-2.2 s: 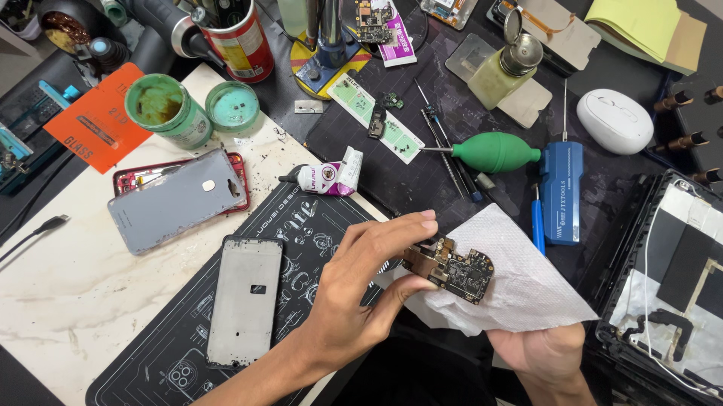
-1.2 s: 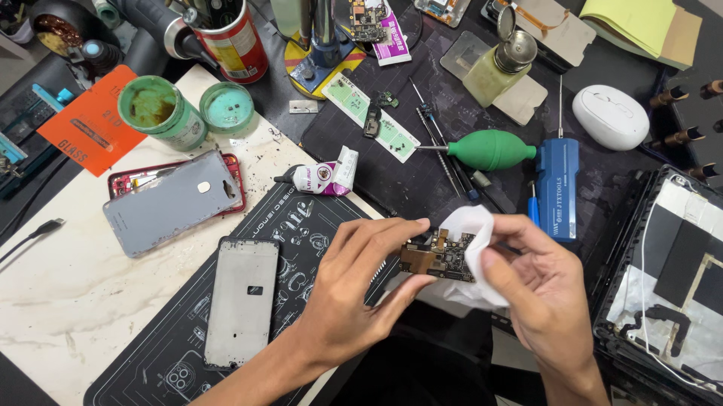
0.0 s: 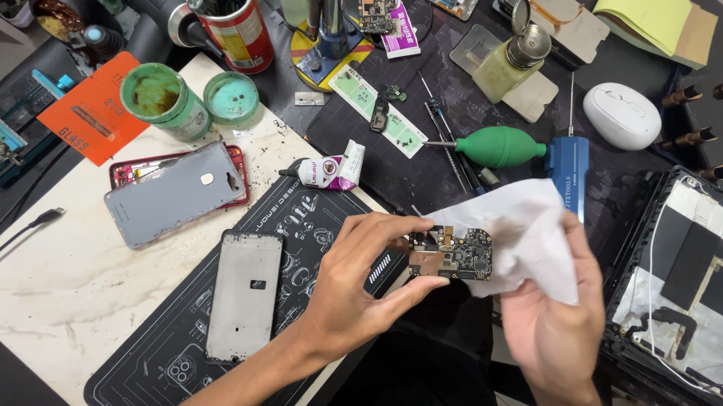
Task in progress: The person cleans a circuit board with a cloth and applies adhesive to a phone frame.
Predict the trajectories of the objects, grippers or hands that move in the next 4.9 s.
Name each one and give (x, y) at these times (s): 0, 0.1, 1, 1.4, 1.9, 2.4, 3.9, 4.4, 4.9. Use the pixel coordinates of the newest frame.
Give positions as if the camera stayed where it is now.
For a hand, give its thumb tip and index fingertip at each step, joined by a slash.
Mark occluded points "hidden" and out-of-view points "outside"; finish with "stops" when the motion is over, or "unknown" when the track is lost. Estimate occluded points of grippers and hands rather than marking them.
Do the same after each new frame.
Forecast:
small phone circuit board: (451, 253) (448, 251) (466, 273) (469, 291) (448, 239) (422, 218) (408, 200) (356, 205) (346, 227)
white tissue cloth: (515, 239) (492, 248) (495, 306) (512, 321) (524, 267) (447, 278) (449, 268) (436, 246) (436, 245)
left hand: (438, 287)/(424, 224) (436, 282)/(419, 223) (437, 298)/(445, 236) (443, 313)/(460, 248) (430, 277)/(425, 210) (408, 246)/(403, 210) (401, 237)/(388, 185) (362, 236)/(340, 182) (344, 266)/(321, 211)
right hand: (541, 246)/(540, 207) (505, 259)/(502, 211) (518, 258)/(484, 237) (530, 278)/(516, 260) (592, 234)/(586, 231) (446, 247)/(450, 231) (445, 237)/(450, 233) (413, 216)/(433, 215) (425, 217)/(427, 203)

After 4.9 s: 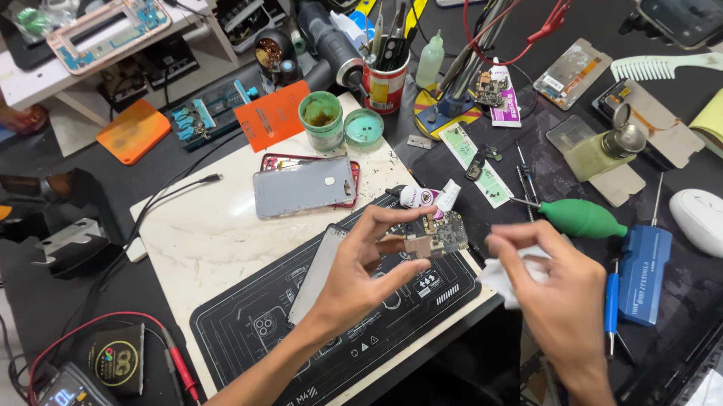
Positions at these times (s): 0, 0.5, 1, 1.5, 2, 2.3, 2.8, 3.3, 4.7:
small phone circuit board: (436, 236) (449, 263) (450, 266) (452, 267) (451, 264) (452, 263) (454, 263) (456, 263) (426, 254)
white tissue cloth: (504, 279) (471, 338) (464, 333) (463, 332) (466, 329) (465, 328) (465, 325) (464, 322) (518, 260)
left hand: (426, 268)/(419, 218) (434, 297)/(428, 240) (434, 297)/(429, 245) (432, 300)/(430, 245) (431, 294)/(428, 241) (428, 295)/(428, 241) (434, 291)/(430, 246) (437, 290)/(436, 247) (428, 285)/(422, 230)
right hand: (500, 251)/(502, 240) (464, 301)/(447, 258) (461, 293)/(442, 261) (461, 293)/(442, 263) (463, 291)/(445, 261) (460, 289)/(443, 262) (462, 285)/(446, 260) (458, 285)/(444, 262) (451, 282)/(453, 261)

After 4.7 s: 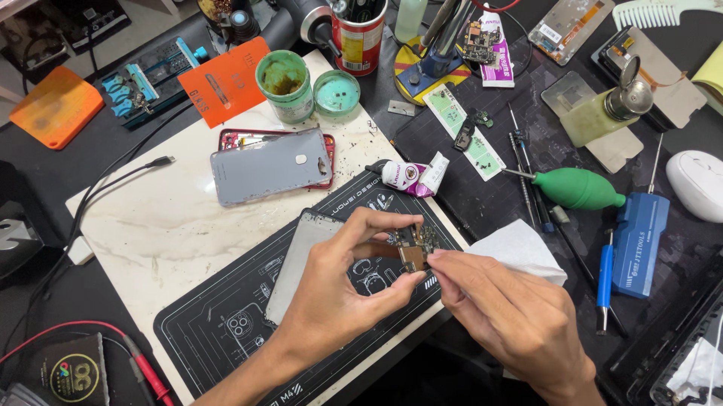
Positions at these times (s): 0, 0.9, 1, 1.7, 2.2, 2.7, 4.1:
small phone circuit board: (416, 248) (422, 251) (429, 252) (447, 283) (437, 253) (449, 243) (439, 235)
white tissue cloth: (517, 253) (529, 255) (534, 255) (536, 267) (473, 319) (458, 308) (451, 296)
left hand: (419, 283)/(411, 221) (419, 285)/(417, 225) (419, 288)/(420, 226) (418, 321)/(421, 257) (421, 294)/(411, 254) (429, 283)/(424, 266) (427, 272)/(416, 249)
right hand: (444, 277)/(446, 256) (453, 281)/(461, 266) (462, 279)/(467, 264) (535, 233)/(535, 216) (468, 283)/(455, 275) (457, 273)/(447, 270) (454, 270)/(456, 271)

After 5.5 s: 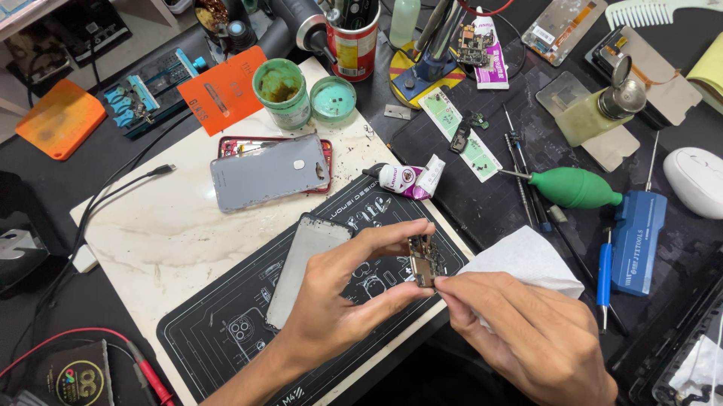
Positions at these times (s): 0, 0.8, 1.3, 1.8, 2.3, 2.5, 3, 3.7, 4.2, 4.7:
small phone circuit board: (425, 261) (413, 243) (402, 231) (405, 232) (418, 244) (424, 250) (429, 261) (419, 236) (391, 228) (356, 203)
white tissue cloth: (524, 262) (510, 249) (495, 237) (492, 237) (502, 242) (505, 273) (514, 274) (494, 274) (491, 224) (511, 177)
left hand: (424, 297)/(421, 222) (415, 274)/(415, 214) (405, 258)/(404, 204) (406, 264)/(407, 205) (409, 271)/(416, 202) (403, 281)/(417, 205) (398, 285)/(417, 214) (395, 262)/(405, 199) (379, 233)/(381, 231) (345, 206)/(346, 201)
right hand: (454, 295)/(453, 273) (433, 285)/(434, 264) (420, 266)/(421, 252) (419, 265)/(427, 256) (434, 273)/(446, 263) (470, 259)/(474, 247) (498, 246)/(494, 229) (466, 251)/(464, 232) (466, 209)/(465, 204) (448, 194)/(446, 167)

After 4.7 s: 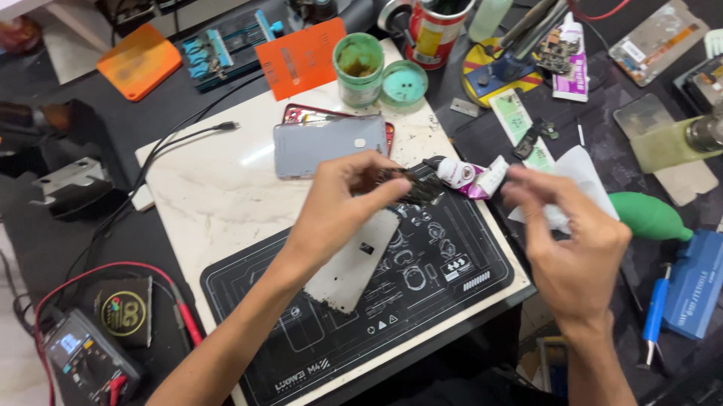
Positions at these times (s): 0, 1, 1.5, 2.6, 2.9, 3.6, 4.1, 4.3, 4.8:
small phone circuit board: (411, 185) (345, 142) (338, 136) stops
white tissue cloth: (574, 186) (556, 185) stops
white and purple glue tube: (470, 176) (470, 176) (460, 170) (442, 181) (454, 188) (460, 181) (467, 185) (467, 198) (476, 211)
small black glue cap: (430, 162) (426, 159) (424, 158) (425, 145) (416, 177) (416, 177) hidden hidden hidden
black-edged silver phone screen frame: (354, 264) (352, 256) (378, 250) (380, 267) (380, 267) (380, 267) (380, 267) (380, 267) (401, 245)
left hand: (406, 185)/(406, 181) (364, 290)/(335, 227) (389, 284)/(364, 236) (429, 193)/(429, 164) (441, 210)/(434, 183) (412, 173)/(406, 191) (381, 175)/(368, 187) (385, 191)/(368, 177) (416, 239)/(381, 195)
right hand: (515, 190)/(519, 162) (357, 143)/(354, 125) (473, 204)/(477, 160) (452, 208)/(448, 200) (458, 204)/(471, 158) (458, 194)/(455, 171) (469, 193)/(458, 178) (478, 200)/(456, 191) (485, 218)/(468, 202)

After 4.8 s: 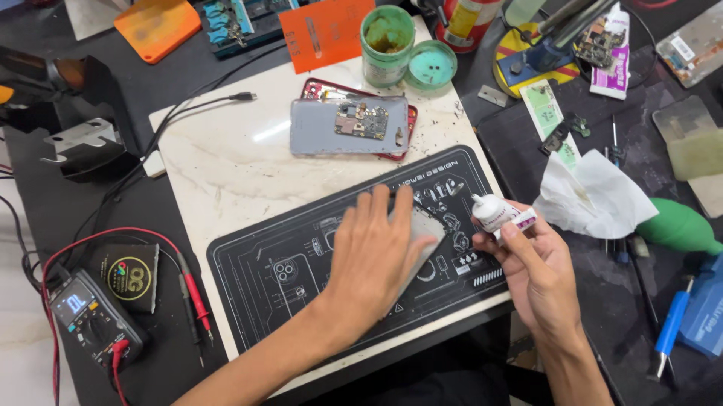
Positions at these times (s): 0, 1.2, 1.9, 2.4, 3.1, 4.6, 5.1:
white and purple glue tube: (500, 215) (494, 221) (443, 241) (462, 249) (410, 273) (403, 272) (403, 272)
black-edged silver phone screen frame: (416, 242) (377, 266) (395, 267) (424, 277) (403, 264) (399, 261) (397, 260)
left hand: (434, 240)/(402, 189) (357, 206)/(410, 231) (320, 218)/(365, 192) (373, 290)/(381, 212) (375, 287)/(387, 218) stops
right hand: (510, 224)/(493, 204) (501, 230)/(482, 209) (439, 260)/(431, 227) (458, 266)/(446, 238) (407, 286)/(400, 255) (404, 280)/(394, 257) (404, 279)/(395, 256)

